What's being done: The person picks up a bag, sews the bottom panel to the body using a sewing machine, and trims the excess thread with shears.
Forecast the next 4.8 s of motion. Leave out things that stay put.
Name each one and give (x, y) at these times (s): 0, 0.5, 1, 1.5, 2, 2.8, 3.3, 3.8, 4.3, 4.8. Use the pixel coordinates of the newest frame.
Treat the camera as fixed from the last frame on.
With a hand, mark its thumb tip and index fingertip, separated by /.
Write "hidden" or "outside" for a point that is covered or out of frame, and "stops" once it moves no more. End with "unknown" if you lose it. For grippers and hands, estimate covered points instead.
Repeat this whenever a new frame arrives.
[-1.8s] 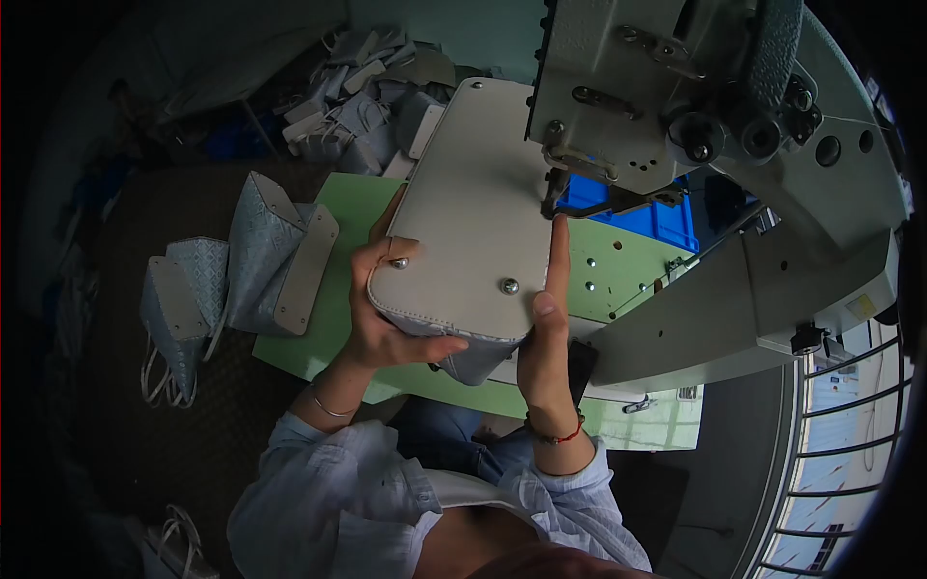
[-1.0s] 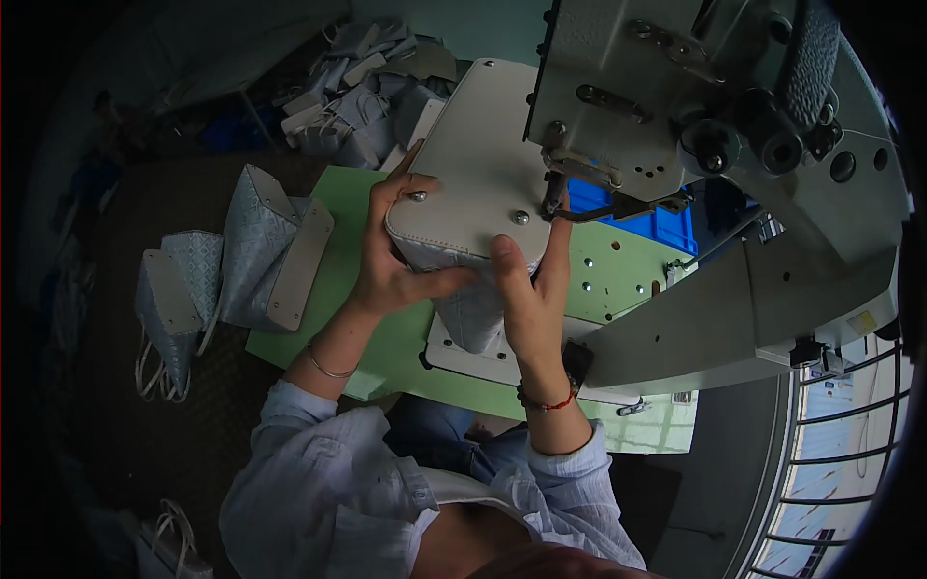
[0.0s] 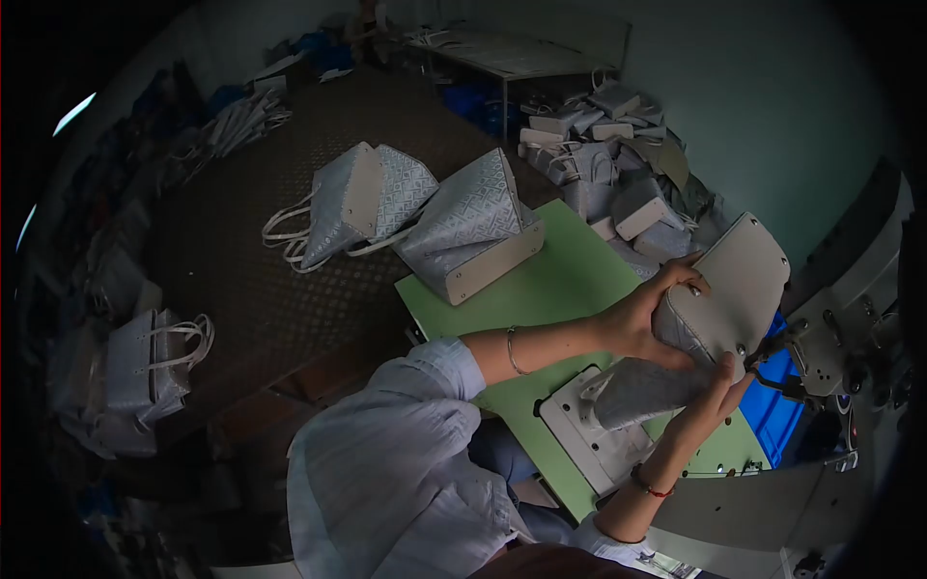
patterned handbag with beige studded base: (710, 318) (711, 317) (706, 341) (714, 338) (708, 341) (679, 355) (674, 349) (678, 334) (683, 331) (675, 333)
left hand: (680, 373)/(702, 289) (680, 371)/(707, 291) (684, 357)/(757, 339) (684, 359)/(758, 349) (686, 365)/(749, 339) (642, 402)/(751, 335) (639, 366)/(722, 369) (650, 363)/(729, 360) stops

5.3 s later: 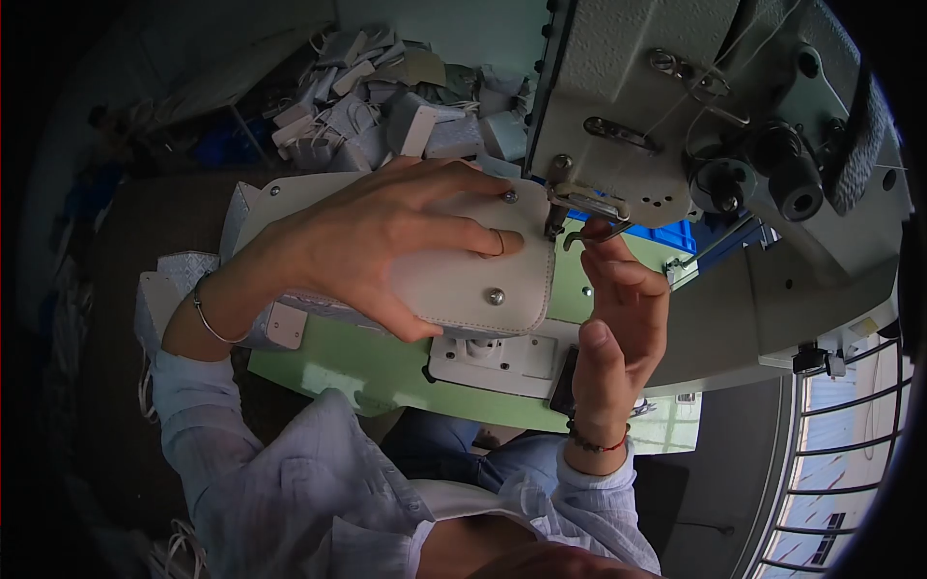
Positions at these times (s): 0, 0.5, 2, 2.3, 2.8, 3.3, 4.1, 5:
patterned handbag with beige studded base: (417, 269) (410, 261) (421, 261) (417, 261) (419, 259) (446, 260) (443, 329) (441, 381)
black thread snips: (642, 408) (642, 408) (642, 408) (642, 408) (642, 408) (642, 408) (635, 419) (634, 440)
left hand: (420, 318)/(500, 249) (415, 310)/(498, 238) (420, 289)/(498, 226) (421, 291)/(494, 226) (420, 292)/(496, 226) (424, 302)/(496, 229) (472, 367)/(493, 263) (539, 338)/(471, 169)
right hand: (576, 326)/(607, 263) (530, 326)/(555, 279) (519, 345)/(556, 269) (659, 385)/(687, 333) (887, 332)/(894, 317) (847, 367)/(851, 357) (648, 403)/(658, 407) (643, 428)/(641, 425)

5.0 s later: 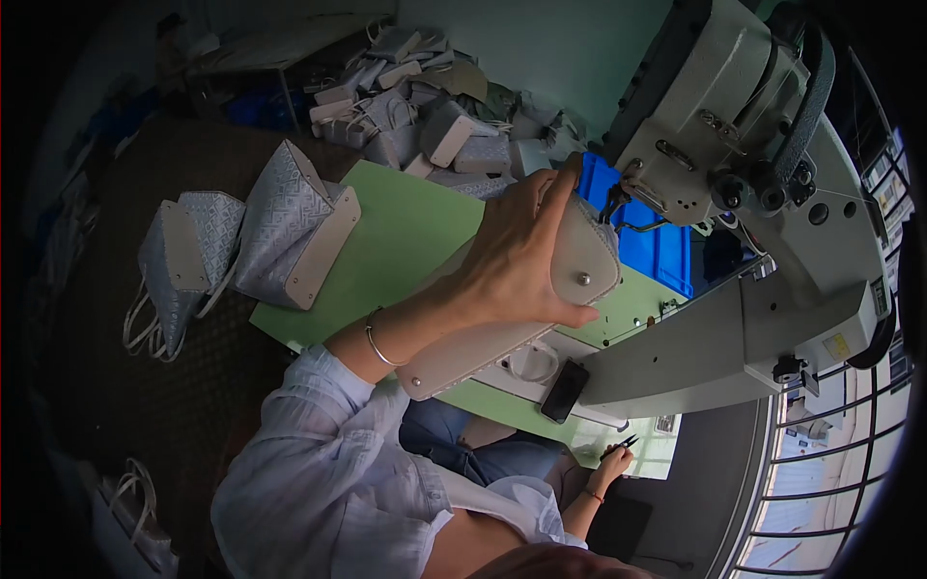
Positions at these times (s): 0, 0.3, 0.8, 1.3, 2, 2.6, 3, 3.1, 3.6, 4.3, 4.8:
patterned handbag with beige studded base: (500, 330) (512, 301) (316, 379) (325, 387) (442, 430) (445, 410) (422, 403) (393, 394) (425, 341) (428, 358) (444, 369)
black thread snips: (621, 446) hidden hidden hidden hidden hidden hidden hidden (483, 314) (485, 338) (488, 352)
left hand: (582, 309)/(566, 165) (538, 333)/(572, 214) (276, 455)/(225, 373) (244, 439)/(220, 318) (457, 427)/(490, 344) (339, 435)/(356, 377) (318, 439)/(344, 386) (303, 429)/(325, 379) (396, 376)/(391, 320) (402, 384)/(395, 331) (430, 396)/(410, 339)
right hand: (622, 447)/(621, 444) (645, 433)/(649, 418) (424, 346)/(413, 302) (528, 324)/(531, 307) (511, 441)/(532, 392) (509, 441)/(535, 383) (483, 434)/(514, 370) (465, 422)/(491, 357) (469, 297)/(485, 283) (461, 331)/(479, 307) (480, 338)/(494, 314)

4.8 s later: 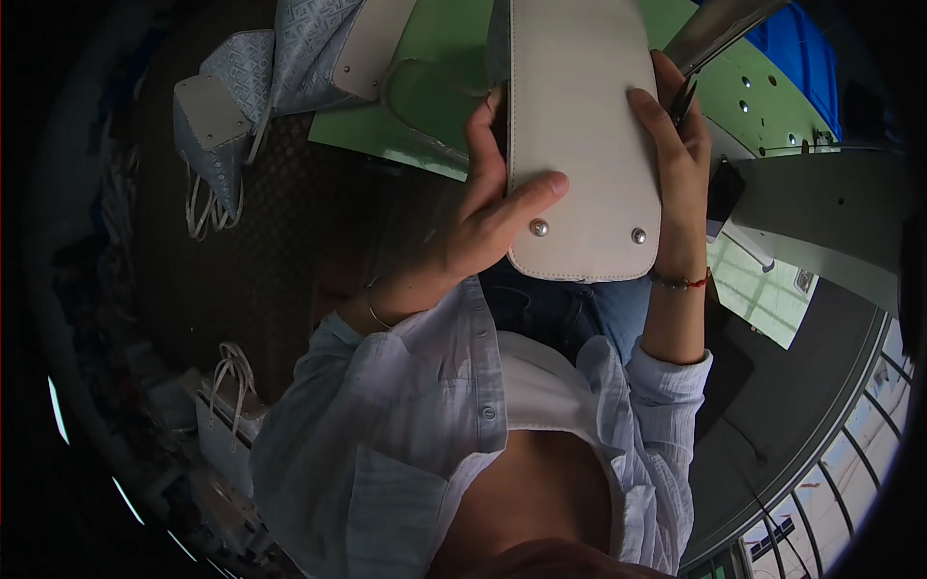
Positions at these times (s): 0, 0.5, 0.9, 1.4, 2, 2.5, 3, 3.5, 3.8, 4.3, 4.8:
patterned handbag with beige studded base: (579, 138) (585, 224) (603, 232) (574, 226) (620, 231) hidden hidden hidden hidden hidden (651, 246)
black thread snips: (682, 101) (687, 191) (683, 253) (705, 244) (753, 256) (642, 453) (592, 436) (624, 423) (603, 433) (613, 419) (740, 361)
right hand: (642, 87)/(654, 57) (648, 228)/(661, 171) (667, 259)/(672, 216) (705, 233)/(700, 200) (752, 218)/(747, 173) (625, 477)/(617, 481) (572, 453)/(603, 445) (594, 441)/(615, 436) (581, 450)/(604, 446) (587, 440)/(602, 437) (706, 343)/(726, 339)

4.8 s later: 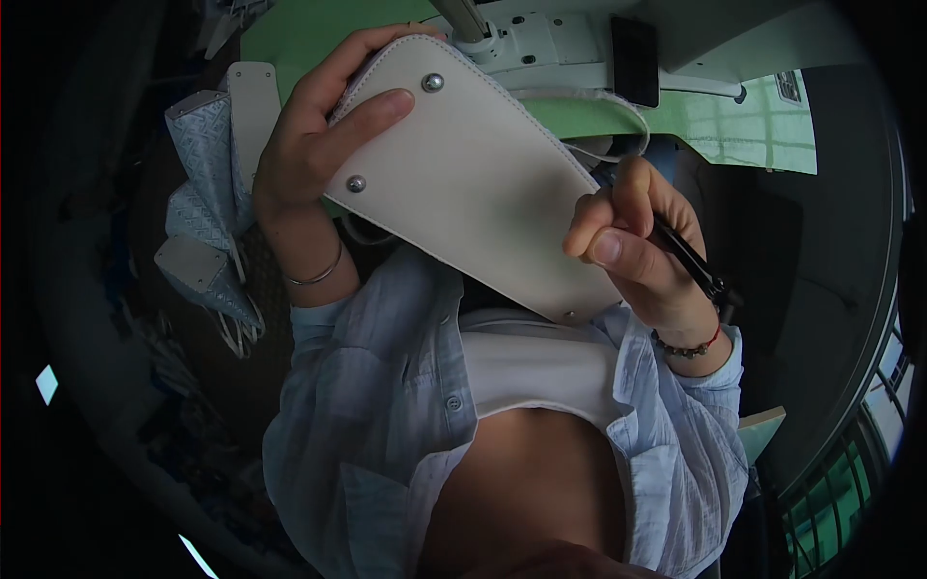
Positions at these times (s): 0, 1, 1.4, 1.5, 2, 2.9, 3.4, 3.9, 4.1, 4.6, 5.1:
patterned handbag with beige studded base: (478, 181) (413, 180) (397, 189) (402, 192) (409, 185) (401, 172) (396, 169) (403, 177) (407, 182) (414, 187) (425, 193)
black thread snips: (674, 246) (482, 27) (453, 41) (453, 40) (474, 44) (503, 44) (488, 44) (502, 58) (515, 64) (493, 53) (504, 52)
left hand: (407, 101)/(434, 36) (390, 165)/(388, 84) (380, 176)/(376, 89) (379, 178)/(378, 91) (388, 176)/(389, 89) (391, 152)/(371, 51) (393, 146)/(372, 51) (396, 154)/(377, 57) stops
right hand: (593, 252)/(643, 225) (447, 53)/(458, 32) (417, 81)/(433, 54) (413, 83)/(432, 56) (433, 83)/(453, 59) (450, 82)/(475, 56) (440, 84)/(465, 58) (452, 94)/(476, 69) (461, 101)/(484, 74) (438, 90)/(455, 66) (444, 89)/(466, 72)

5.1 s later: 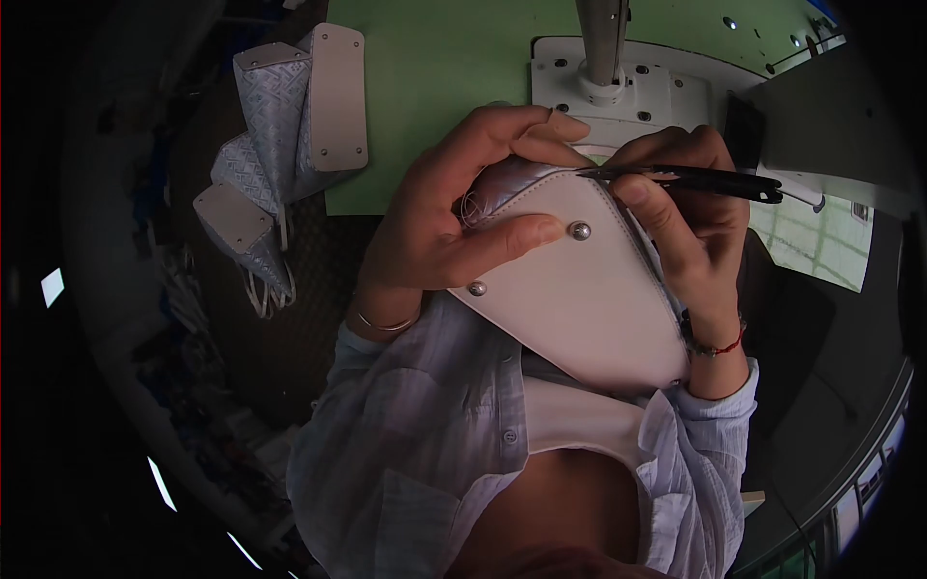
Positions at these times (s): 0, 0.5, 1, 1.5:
patterned handbag with beige studded base: (572, 287) (597, 303) (611, 361) hidden
black thread snips: (691, 178) (821, 209) (804, 200) (804, 206)
left hand: (551, 231)/(554, 115) (545, 234)/(549, 89) (524, 352)/(654, 281) (148, 470)/(95, 468)
right hand: (624, 189)/(646, 175) (795, 206)/(804, 178) (781, 209)/(811, 205) (785, 213)/(810, 213)

